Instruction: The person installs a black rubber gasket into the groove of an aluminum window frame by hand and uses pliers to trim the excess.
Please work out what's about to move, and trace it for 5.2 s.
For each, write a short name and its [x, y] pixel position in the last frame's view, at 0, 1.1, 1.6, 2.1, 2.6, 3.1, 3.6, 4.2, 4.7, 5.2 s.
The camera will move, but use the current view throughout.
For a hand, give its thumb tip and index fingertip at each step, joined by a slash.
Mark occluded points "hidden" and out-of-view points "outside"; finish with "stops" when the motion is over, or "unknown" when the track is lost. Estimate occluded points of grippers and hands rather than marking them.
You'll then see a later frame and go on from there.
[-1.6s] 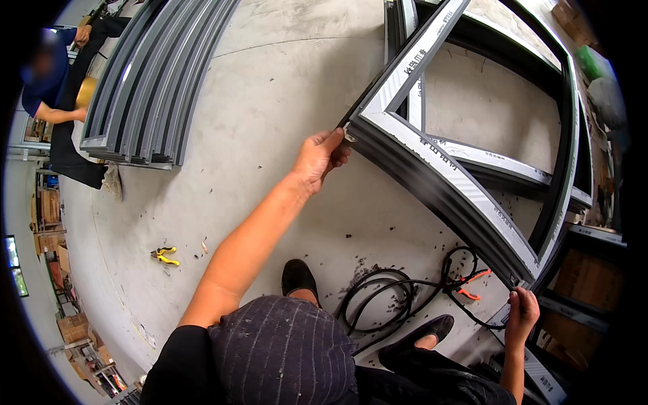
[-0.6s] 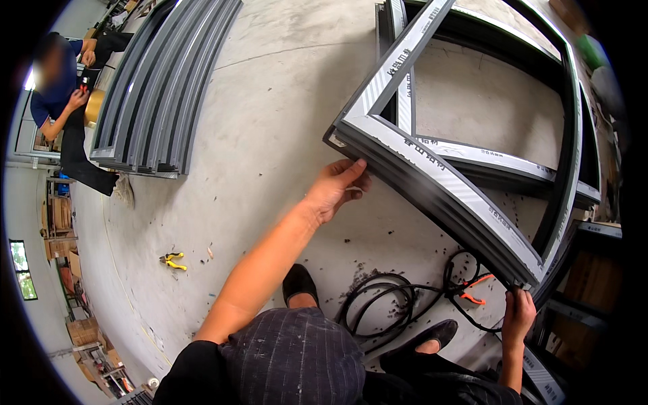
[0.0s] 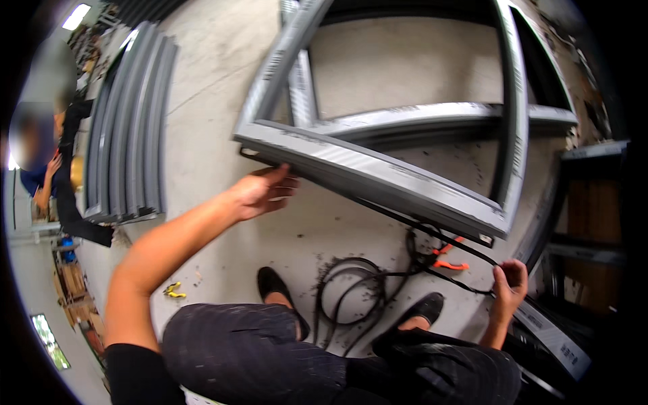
gray aluminum window frame: [375, 174] [423, 188] stops
black rubber gasket strip: [380, 275] [387, 279] [396, 275] [410, 278] [387, 302] [404, 287] [408, 285] [409, 280] [400, 292] [396, 292]
orange-handled cutting pliers: [439, 258] [439, 258] [439, 258] [439, 258] [439, 258] [439, 258] [476, 283] [474, 305] [443, 273] [451, 275]
left hand: [288, 167]/[291, 177] [333, 193]/[336, 201] [438, 235]/[444, 240] [442, 230]/[435, 233] [462, 253]/[466, 241] [413, 286]/[413, 276] [437, 269]/[430, 262] [447, 254]/[439, 250] [445, 260]/[435, 256] [440, 265]/[435, 255]
right hand: [496, 270]/[505, 264] [462, 273]/[469, 246] [449, 256]/[452, 243] [475, 233]/[479, 224] [469, 255]/[475, 247] [452, 265]/[453, 243] [478, 292]/[485, 285] [467, 318]/[469, 304] [436, 289]/[437, 274] [452, 279]/[461, 275]

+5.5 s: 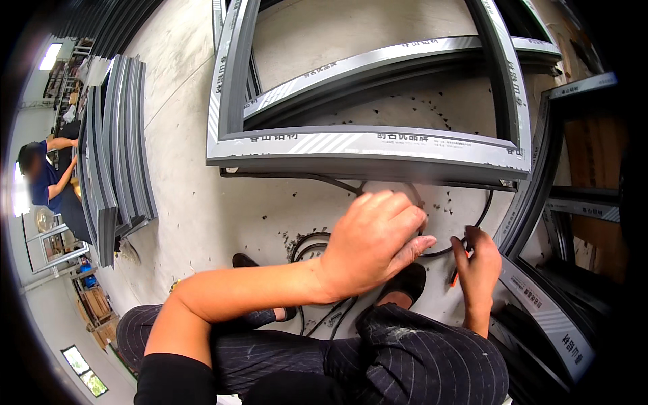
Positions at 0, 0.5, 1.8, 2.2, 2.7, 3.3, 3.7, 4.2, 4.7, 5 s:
black rubber gasket strip: [349, 299] [355, 277] stops
orange-handled cutting pliers: [459, 268] [472, 252] stops
left hand: [425, 240]/[416, 219] [326, 186]/[329, 189] [355, 178]/[359, 177] [381, 178]/[386, 182] [392, 197]/[389, 185] [387, 197]/[395, 179] [392, 196]/[403, 178] [405, 198]/[411, 184] [407, 201]/[415, 184] [397, 202]/[410, 186]
right hand: [455, 241]/[466, 235] [372, 210]/[368, 192] [387, 197]/[382, 185] [436, 188]/[429, 190] [440, 180]/[429, 189] [442, 177]/[429, 185] [440, 175]/[427, 185] [435, 177]/[422, 191] [435, 178]/[427, 190] [422, 177]/[419, 180]

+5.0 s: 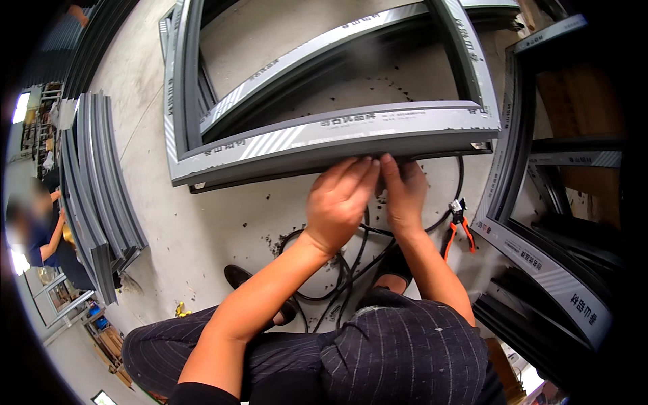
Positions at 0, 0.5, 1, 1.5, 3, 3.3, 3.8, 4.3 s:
gray aluminum window frame: [336, 132] [336, 132] [336, 132] [340, 139] [409, 92] [454, 131] [476, 157] [488, 158]
left hand: [364, 185]/[374, 168] [344, 171]/[348, 171] [343, 166]/[348, 170] [173, 185]/[191, 176] [260, 131]/[269, 127] [317, 174]/[321, 171] [251, 98]/[298, 93] [247, 172]/[295, 161]
right hand: [386, 155]/[384, 159] [434, 152]/[421, 160] [395, 157]/[386, 167] [413, 153]/[396, 163] [352, 210]/[359, 187] [466, 152]/[446, 139] [484, 171]/[469, 158] [471, 172]/[473, 156]

